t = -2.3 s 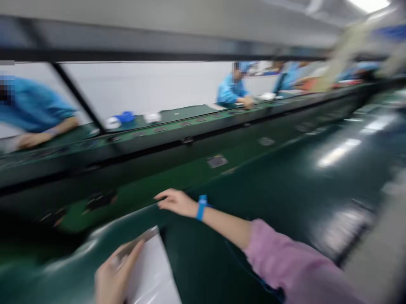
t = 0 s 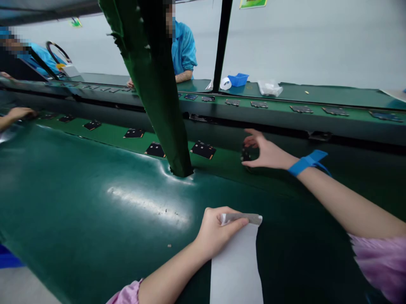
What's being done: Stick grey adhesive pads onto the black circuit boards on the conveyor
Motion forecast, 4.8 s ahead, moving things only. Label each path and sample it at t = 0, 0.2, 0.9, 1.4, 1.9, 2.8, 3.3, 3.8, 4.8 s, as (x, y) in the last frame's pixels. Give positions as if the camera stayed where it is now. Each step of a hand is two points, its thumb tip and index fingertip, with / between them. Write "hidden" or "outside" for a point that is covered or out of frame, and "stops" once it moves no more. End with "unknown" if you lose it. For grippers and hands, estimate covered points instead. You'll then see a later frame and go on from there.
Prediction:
white backing sheet with grey adhesive pads: (236, 260) (236, 264) (239, 268) (237, 263) stops
black circuit board: (249, 153) (270, 165) (337, 188) stops
black circuit board: (204, 149) (204, 149) (204, 149) (204, 149) (204, 149) (255, 156) (307, 183) stops
right hand: (243, 164)/(242, 133) (274, 173)/(280, 144) (260, 206)/(263, 213) (232, 151)/(233, 154) (239, 154)/(240, 157) (257, 164)/(268, 125) (255, 208)/(253, 213) (232, 164)/(232, 167) (236, 162)/(236, 155)

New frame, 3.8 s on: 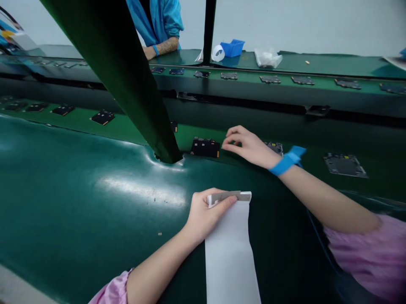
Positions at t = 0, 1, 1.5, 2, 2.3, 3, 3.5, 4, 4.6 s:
black circuit board: (206, 148) (206, 148) (231, 148) (320, 166) stops
black circuit board: (173, 127) (173, 127) (173, 127) (173, 127) (173, 127) (173, 127) (173, 127) (225, 137) (250, 157)
right hand: (224, 146)/(224, 150) (229, 143)/(229, 137) (228, 158)/(221, 128) (256, 173)/(253, 169) (240, 193)/(244, 199) (218, 129)/(219, 131) (225, 132)/(228, 133) (224, 146)/(216, 123) (258, 164)/(254, 144)

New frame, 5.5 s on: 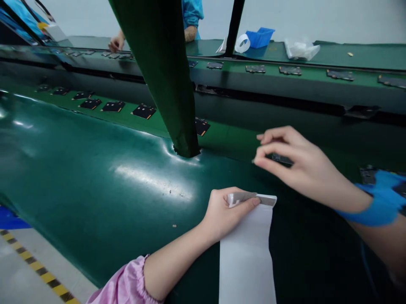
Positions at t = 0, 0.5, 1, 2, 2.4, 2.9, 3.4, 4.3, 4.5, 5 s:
black circuit board: (200, 126) (200, 126) (200, 126) (200, 126) (200, 126) (200, 126) (262, 139) (305, 153) stops
right hand: (252, 157)/(253, 164) (213, 124)/(215, 128) unknown

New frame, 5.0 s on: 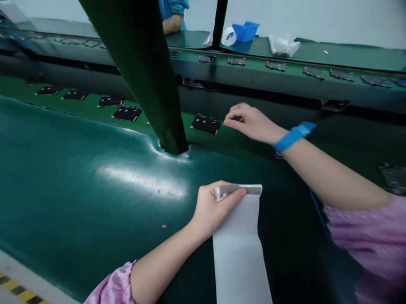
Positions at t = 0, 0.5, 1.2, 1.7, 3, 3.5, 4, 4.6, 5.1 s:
black circuit board: (206, 124) (206, 124) (223, 125) (250, 143) (308, 156) stops
right hand: (225, 122)/(226, 127) (223, 123)/(224, 126) (219, 136)/(218, 110) (258, 152)/(259, 128) (218, 123)/(221, 128) (227, 127)/(229, 128) (239, 170)/(242, 177) (210, 127)/(212, 131) (225, 134)/(227, 138)

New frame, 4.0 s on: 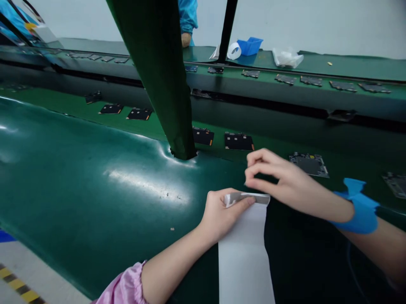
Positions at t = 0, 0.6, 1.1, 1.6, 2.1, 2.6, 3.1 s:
white backing sheet with grey adhesive pads: (244, 248) (241, 245) (244, 252) (243, 253) (242, 245) (241, 240) (245, 244)
left hand: (254, 197)/(246, 207) (254, 199)/(252, 203) (254, 198)/(250, 204) (255, 198)/(244, 211) (254, 199)/(253, 203) (255, 200)/(255, 202) (253, 199)/(251, 203)
right hand: (245, 175)/(248, 183) (216, 134)/(218, 138) (231, 142)/(233, 145) (240, 187)/(246, 193) (221, 125)/(224, 127) (223, 125)/(224, 127) (255, 113)/(257, 110)

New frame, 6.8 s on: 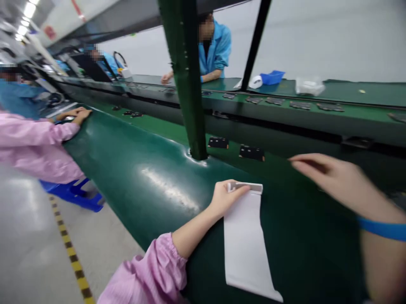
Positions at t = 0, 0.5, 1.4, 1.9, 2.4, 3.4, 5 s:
white backing sheet with grey adhesive pads: (246, 238) (245, 243) (245, 238) (253, 231) (254, 235) (253, 242) (250, 247)
left hand: (250, 187)/(244, 193) (257, 192)/(242, 198) (252, 186)/(251, 194) (253, 188)/(258, 197) (254, 189)/(254, 188) (258, 192)/(257, 198) (257, 194)/(257, 199)
right hand: (283, 167)/(282, 169) (243, 186)/(244, 190) (290, 157)/(293, 162) (297, 160)/(298, 164) (308, 162)/(310, 158) (256, 186)/(255, 190) (317, 167)/(318, 171)

